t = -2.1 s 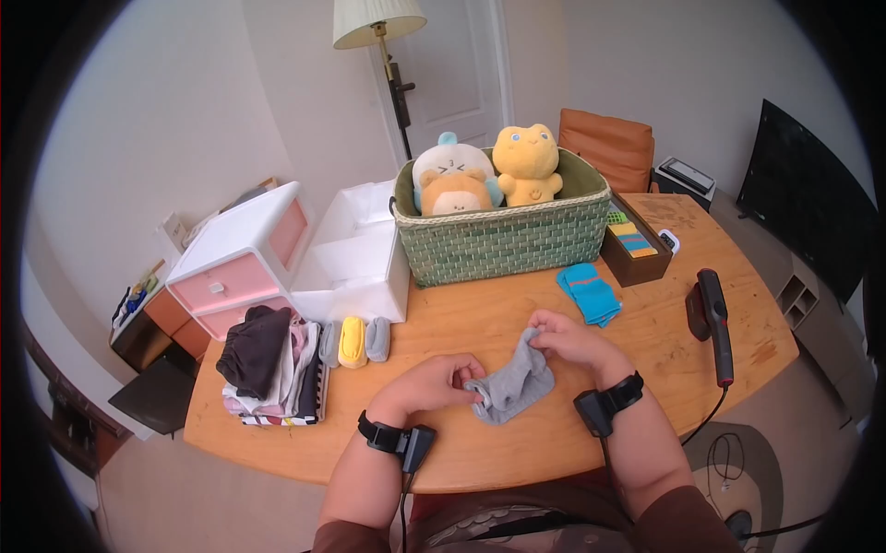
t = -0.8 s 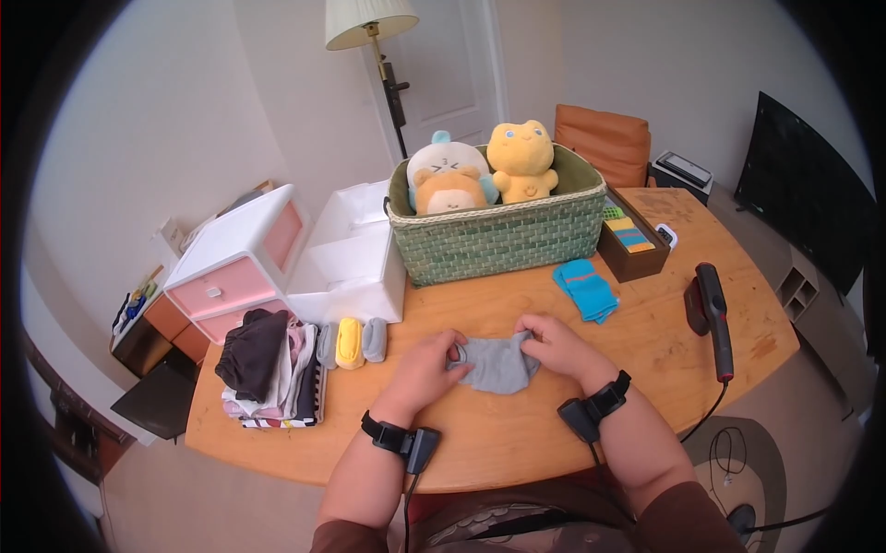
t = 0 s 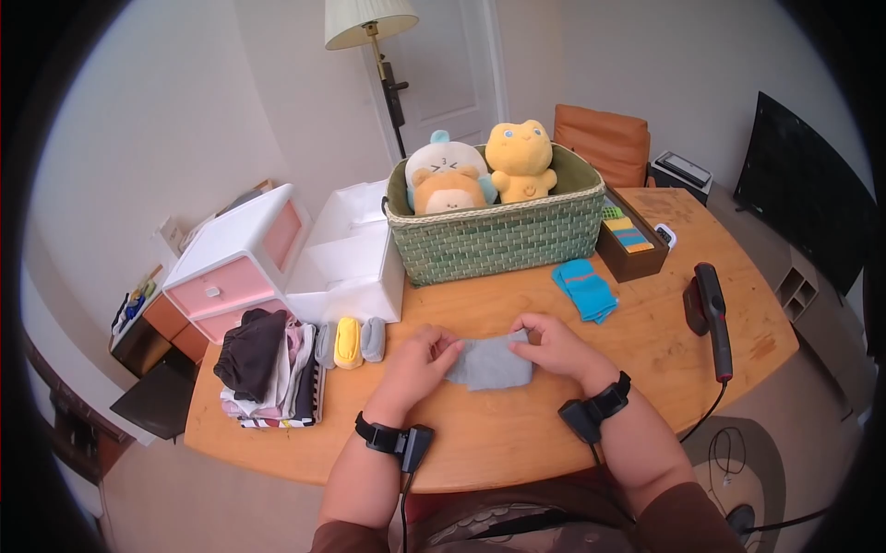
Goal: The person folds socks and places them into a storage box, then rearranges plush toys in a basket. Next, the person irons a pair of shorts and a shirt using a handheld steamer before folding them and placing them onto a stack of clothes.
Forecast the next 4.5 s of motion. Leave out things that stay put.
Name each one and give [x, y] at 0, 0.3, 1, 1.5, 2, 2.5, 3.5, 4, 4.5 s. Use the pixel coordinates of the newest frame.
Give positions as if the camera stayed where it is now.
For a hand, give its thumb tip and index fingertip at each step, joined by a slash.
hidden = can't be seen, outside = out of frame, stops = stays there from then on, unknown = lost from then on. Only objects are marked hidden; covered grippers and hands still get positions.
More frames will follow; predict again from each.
gray socks with red pattern: [491, 362] [494, 362] [487, 358] [486, 357] [486, 357] [487, 359] [487, 358] [485, 360] [470, 344]
left hand: [458, 351]/[450, 344] [483, 369]/[478, 331] [462, 342]/[454, 334] [448, 362]/[456, 326] [457, 358]/[457, 324] [450, 357]/[448, 334] [457, 360]/[441, 361] [455, 368]/[437, 349] [444, 332]/[431, 315]
right hand: [507, 347]/[507, 341] [499, 358]/[495, 347] [508, 342]/[514, 338] [510, 341]/[516, 337] [510, 342]/[515, 336] [510, 343]/[515, 336] [511, 346]/[515, 338] [512, 345]/[518, 334] [506, 366]/[505, 346]

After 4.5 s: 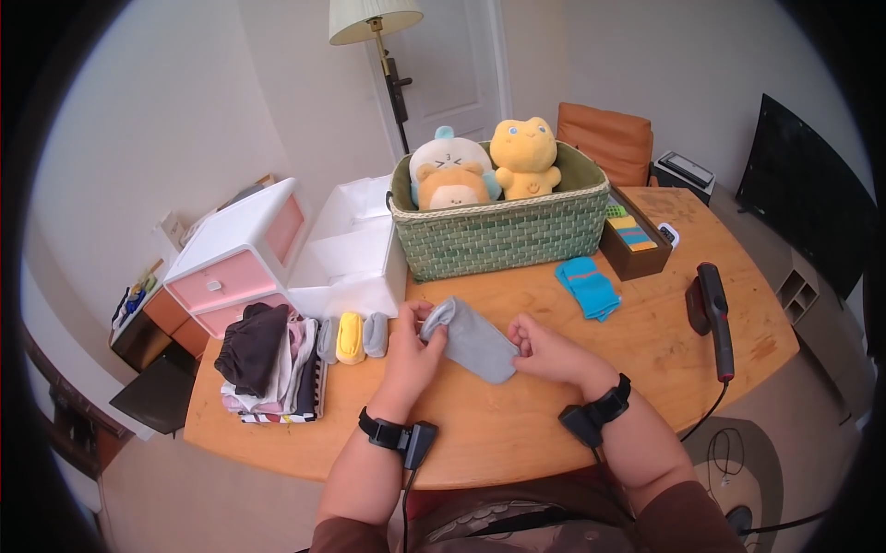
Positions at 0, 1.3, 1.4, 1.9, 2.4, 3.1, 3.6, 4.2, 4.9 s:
left hand: [448, 327]/[434, 311] [484, 393]/[484, 367] [483, 392]/[483, 369] [481, 378]/[482, 370] [474, 368]/[481, 359] [479, 372]/[477, 364] [478, 364]/[478, 359] stops
right hand: [509, 362]/[508, 343] [499, 379]/[499, 370] [499, 381]/[502, 374] [499, 372]/[502, 368] [500, 364]/[509, 360] [499, 377]/[498, 359] [501, 363]/[500, 356] [499, 366]/[503, 362] [504, 361]/[509, 352]

